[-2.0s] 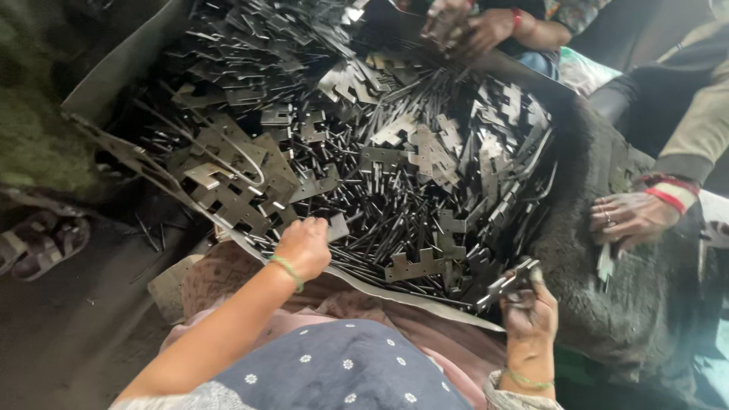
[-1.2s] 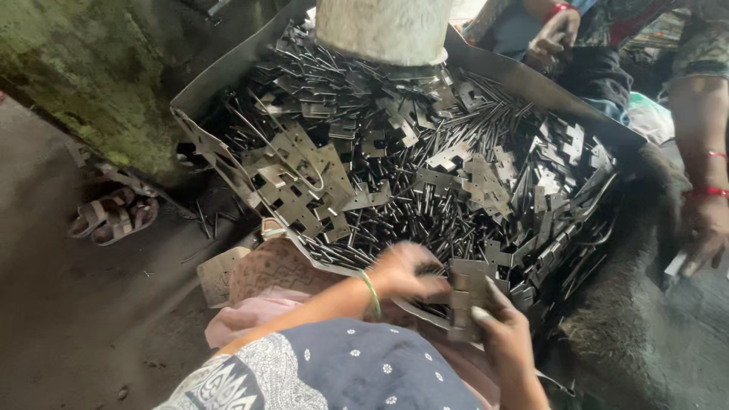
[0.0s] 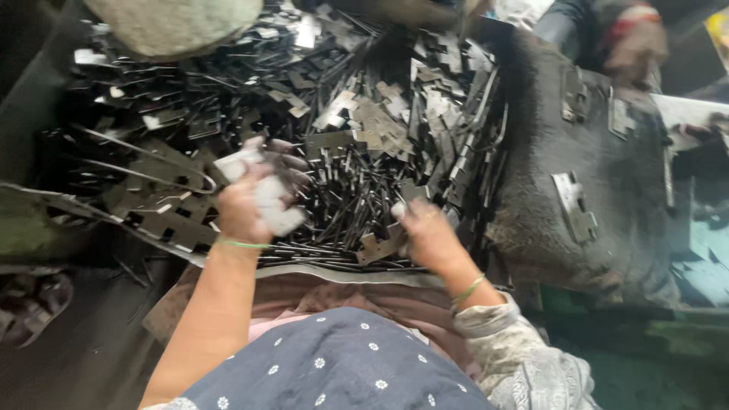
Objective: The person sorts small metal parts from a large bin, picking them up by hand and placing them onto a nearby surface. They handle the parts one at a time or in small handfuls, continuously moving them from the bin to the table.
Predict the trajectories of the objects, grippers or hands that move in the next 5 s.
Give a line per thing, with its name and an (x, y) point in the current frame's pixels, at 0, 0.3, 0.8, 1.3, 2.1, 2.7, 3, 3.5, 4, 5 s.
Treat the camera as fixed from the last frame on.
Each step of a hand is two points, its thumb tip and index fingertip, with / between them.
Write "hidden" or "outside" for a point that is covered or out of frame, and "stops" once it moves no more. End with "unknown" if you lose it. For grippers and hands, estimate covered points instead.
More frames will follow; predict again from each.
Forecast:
notched steel hinge leaf: (260, 189) (333, 210) (284, 211) (331, 252) (527, 221) (613, 206) (604, 215) stops
notched steel hinge leaf: (410, 196) (404, 209) (408, 246) (351, 236) (547, 220) (628, 205) (618, 213) stops
notched steel hinge leaf: hidden hidden hidden hidden (271, 179) (307, 216) (272, 201) (328, 214) (352, 215) (419, 243)
notched steel hinge leaf: hidden hidden hidden hidden hidden hidden (416, 201) (411, 203) (458, 230) (431, 242)
left hand: (261, 168)/(275, 158) (331, 218)/(327, 207) (295, 213)/(298, 208) (347, 215)/(368, 217) (254, 202)/(256, 186) (282, 218)/(277, 207) (276, 230)/(271, 179) (335, 216)/(334, 208) (342, 221)/(348, 216) (343, 156)/(325, 141)
right hand: (414, 238)/(410, 211) (413, 244)/(395, 219) (446, 243)/(443, 227) (396, 249)/(391, 218) (510, 244)/(525, 214) (595, 211)/(599, 191) (432, 209)/(434, 183) (418, 207)/(426, 186) (457, 233)/(463, 207) (439, 261)/(432, 234)

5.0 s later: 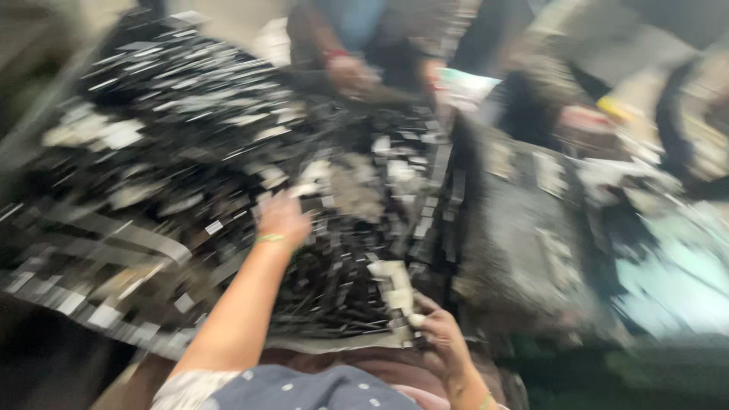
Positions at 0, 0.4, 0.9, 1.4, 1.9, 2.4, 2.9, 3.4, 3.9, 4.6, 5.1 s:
notched steel hinge leaf: (391, 300) (535, 247) (548, 261) stops
notched steel hinge leaf: (402, 297) (545, 247) (558, 259) stops
notched steel hinge leaf: hidden (304, 219) (285, 256) (282, 244) (276, 285) (327, 290) (401, 300) (527, 232) (562, 253) stops
notched steel hinge leaf: hidden hidden hidden (393, 271) (407, 279) (348, 291) (412, 297) (534, 234) (571, 253) stops
notched steel hinge leaf: hidden hidden hidden hidden hidden hidden hidden (236, 250) (270, 231) (312, 287) (350, 301)
left hand: (310, 219)/(292, 207) (295, 235)/(293, 225) (279, 261)/(276, 230) (279, 244)/(284, 236) (295, 264)/(296, 254) (332, 286)/(315, 261) (250, 261)/(235, 243) (221, 276)/(228, 242) (245, 248)/(252, 223) (294, 273)/(292, 272) (336, 259)/(360, 251)
right hand: (411, 314)/(401, 287) (522, 264)/(532, 238) (399, 286)/(395, 266) (389, 291)/(392, 260) (412, 269)/(414, 242) (369, 307)/(355, 274) (420, 314)/(408, 293) (520, 254)/(531, 229) (475, 295)/(475, 271) (411, 303)/(410, 284) (397, 306)/(397, 285)

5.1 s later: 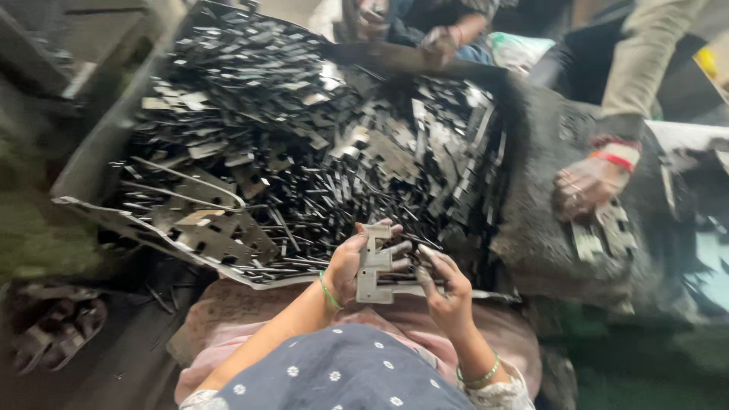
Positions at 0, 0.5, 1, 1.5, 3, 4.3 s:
notched steel hinge leaf: (375, 263) (422, 253) (433, 272) hidden hidden hidden
notched steel hinge leaf: hidden hidden hidden hidden (286, 232) (568, 192)
notched steel hinge leaf: hidden hidden hidden hidden (455, 213) (565, 185)
left hand: (362, 221)/(388, 216) (409, 245)/(434, 237) (410, 259)/(414, 262) (299, 256)/(301, 240) (297, 221)/(297, 214) (248, 247)/(255, 242)
right hand: (421, 271)/(423, 250) (426, 278)/(435, 261) (472, 287)/(479, 278) outside (480, 211)/(483, 205) (572, 202)/(577, 186)

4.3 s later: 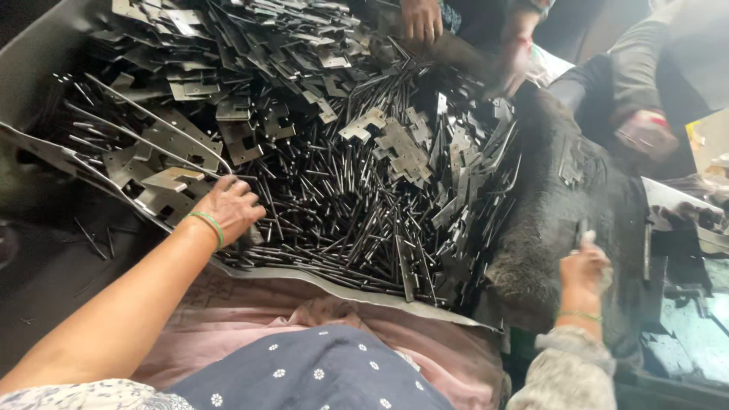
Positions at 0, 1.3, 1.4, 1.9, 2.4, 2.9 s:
notched steel hinge leaf: (579, 235) (581, 252) (581, 252) (581, 252) (581, 252) hidden
notched steel hinge leaf: (587, 232) (591, 251) (591, 251) (591, 251) (591, 251) hidden
notched steel hinge leaf: (248, 228) (301, 186) (319, 208) (380, 252) (578, 226) (555, 242)
notched steel hinge leaf: hidden (449, 258) (439, 269) (394, 250) (586, 225) (566, 242)
left hand: (250, 218)/(257, 215) (315, 173)/(321, 172) (328, 190)/(337, 185) (388, 250)/(398, 235) (239, 227)/(244, 220) (247, 167)/(264, 148)
right hand: (578, 245)/(587, 231) (454, 266)/(453, 251) (446, 270)/(442, 256) (404, 279)/(400, 243) (571, 249)/(590, 227) (415, 274)/(419, 256)

